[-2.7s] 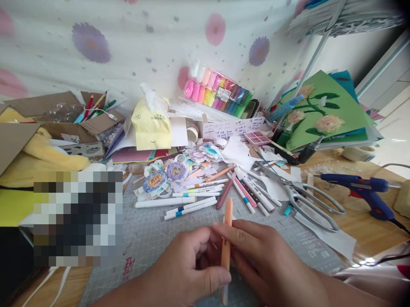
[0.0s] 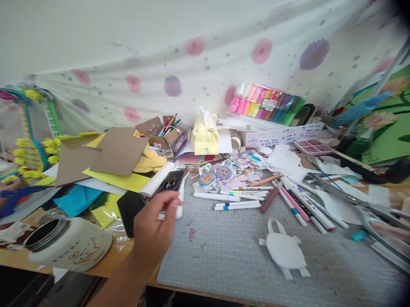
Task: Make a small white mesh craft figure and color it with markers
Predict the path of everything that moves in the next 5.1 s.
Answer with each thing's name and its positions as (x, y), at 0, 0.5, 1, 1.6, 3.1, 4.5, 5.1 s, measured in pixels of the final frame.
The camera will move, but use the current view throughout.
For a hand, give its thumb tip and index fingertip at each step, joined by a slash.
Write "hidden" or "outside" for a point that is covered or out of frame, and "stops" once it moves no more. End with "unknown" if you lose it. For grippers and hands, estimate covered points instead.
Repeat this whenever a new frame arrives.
orange marker: hidden hidden outside (327, 212) (294, 178) stops
pink marker: (295, 204) (295, 204) (295, 204) (295, 204) (291, 198) (345, 222) (351, 228)
left hand: (174, 200)/(178, 195) (153, 204)/(157, 198) (239, 241)/(248, 240) (254, 217)/(260, 221) (254, 221)/(258, 223) (270, 241)/(270, 215) (275, 251)/(261, 262)

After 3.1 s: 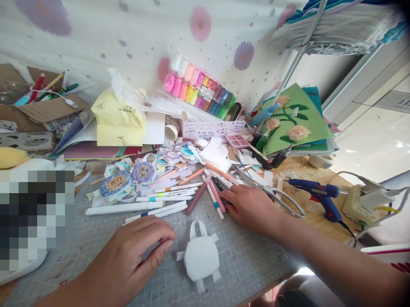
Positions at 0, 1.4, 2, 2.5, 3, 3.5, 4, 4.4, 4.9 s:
pink marker: (217, 195) (250, 232) (253, 244) (243, 257) (235, 259) (233, 260) (234, 261) (235, 260) (235, 257)
left hand: (170, 243)/(175, 244) (182, 272)/(186, 233) (185, 287)/outside (189, 298)/(192, 288) (189, 305)/(194, 287) (189, 302)/(195, 287) outside/(193, 292) (186, 304)/(191, 296) (186, 306)/(192, 296)
right hand: (230, 203)/(225, 202) (241, 239)/(252, 226) (246, 243)/(256, 259) (224, 256)/(227, 250) (219, 260)/(219, 254) (218, 261)/(217, 255) (219, 265)/(220, 261) (220, 260)/(221, 258) (221, 257)/(222, 255)

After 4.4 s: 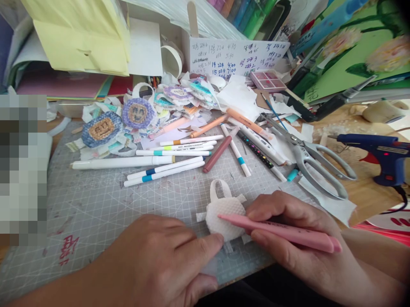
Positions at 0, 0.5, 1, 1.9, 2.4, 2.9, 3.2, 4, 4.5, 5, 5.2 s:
pink marker: (280, 232) (280, 229) (280, 227) (283, 225) (287, 220) (281, 220) (286, 217) (298, 224) (290, 215) (299, 222) (287, 222)
left hand: (214, 275)/(215, 257) (213, 274)/(216, 256) (214, 277)/(217, 258) (214, 274)/(219, 253) (212, 277)/(226, 247) (210, 278)/(226, 249) (210, 276)/(226, 248) stops
right hand: (254, 227)/(258, 227) (254, 224)/(258, 223) (254, 224)/(258, 223) (255, 222)/(260, 222) (256, 215)/(263, 221) (254, 215)/(259, 218) (258, 209)/(264, 217) (267, 218)/(275, 224) (261, 205)/(268, 216) (272, 218)/(276, 224) (256, 215)/(265, 220)

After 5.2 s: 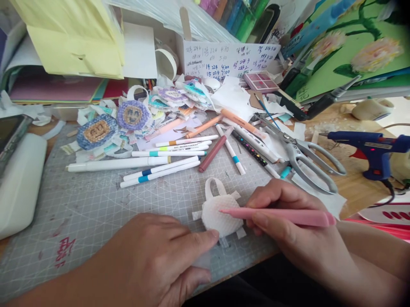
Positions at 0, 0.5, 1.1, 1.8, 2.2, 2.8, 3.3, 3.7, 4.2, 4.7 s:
pink marker: (277, 216) (270, 229) (268, 223) (280, 225) (288, 215) (291, 220) (286, 222) (287, 210) (291, 219) (288, 214)
left hand: (207, 272)/(223, 242) (209, 267)/(216, 250) (209, 267)/(215, 256) (207, 270)/(222, 245) (207, 267)/(222, 241) (207, 270)/(221, 243) (207, 272)/(223, 245) (206, 270)/(221, 244) (206, 268)/(219, 244) (207, 268)/(217, 248)
right hand: (249, 210)/(257, 215) (241, 225)/(248, 231) (242, 218)/(248, 223) (247, 224)/(263, 232) (258, 210)/(271, 220) (262, 216)/(270, 223) (252, 218)/(267, 228) (262, 202)/(271, 211) (262, 210)/(270, 220) (263, 205)/(268, 214)

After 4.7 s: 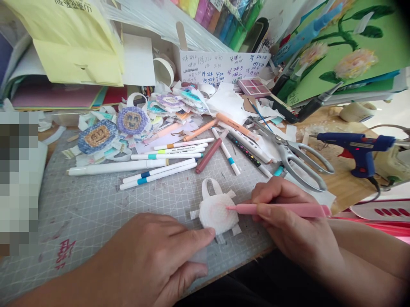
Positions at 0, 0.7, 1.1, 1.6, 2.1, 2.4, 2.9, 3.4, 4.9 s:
pink marker: (279, 210) (280, 214) (277, 214) (278, 215) (273, 213) (271, 217) (269, 218) (266, 213) (259, 217)
right hand: (256, 202)/(261, 211) (255, 207)/(262, 216) (253, 208)/(260, 217) (252, 208)/(259, 217) (250, 209)/(256, 216) (247, 212)/(254, 219) (244, 214)/(252, 221) (243, 213)/(249, 217) (238, 216)/(242, 219)

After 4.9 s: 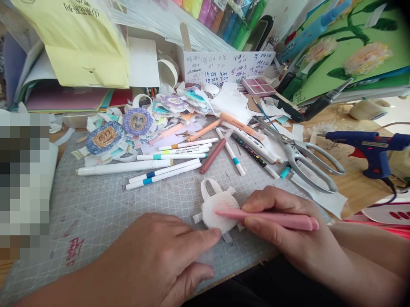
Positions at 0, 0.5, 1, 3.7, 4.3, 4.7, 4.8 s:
pink marker: (267, 218) (270, 221) (275, 217) hidden (273, 197) (269, 204) (268, 203)
white mesh craft figure: (220, 212) (220, 212) (220, 212) (220, 212) (227, 216) stops
left hand: (215, 264)/(224, 244) (211, 267)/(222, 247) (210, 266)/(224, 242) (199, 222)/(206, 196) (213, 235)/(224, 197) (209, 230)/(218, 203) (209, 230)/(218, 202)

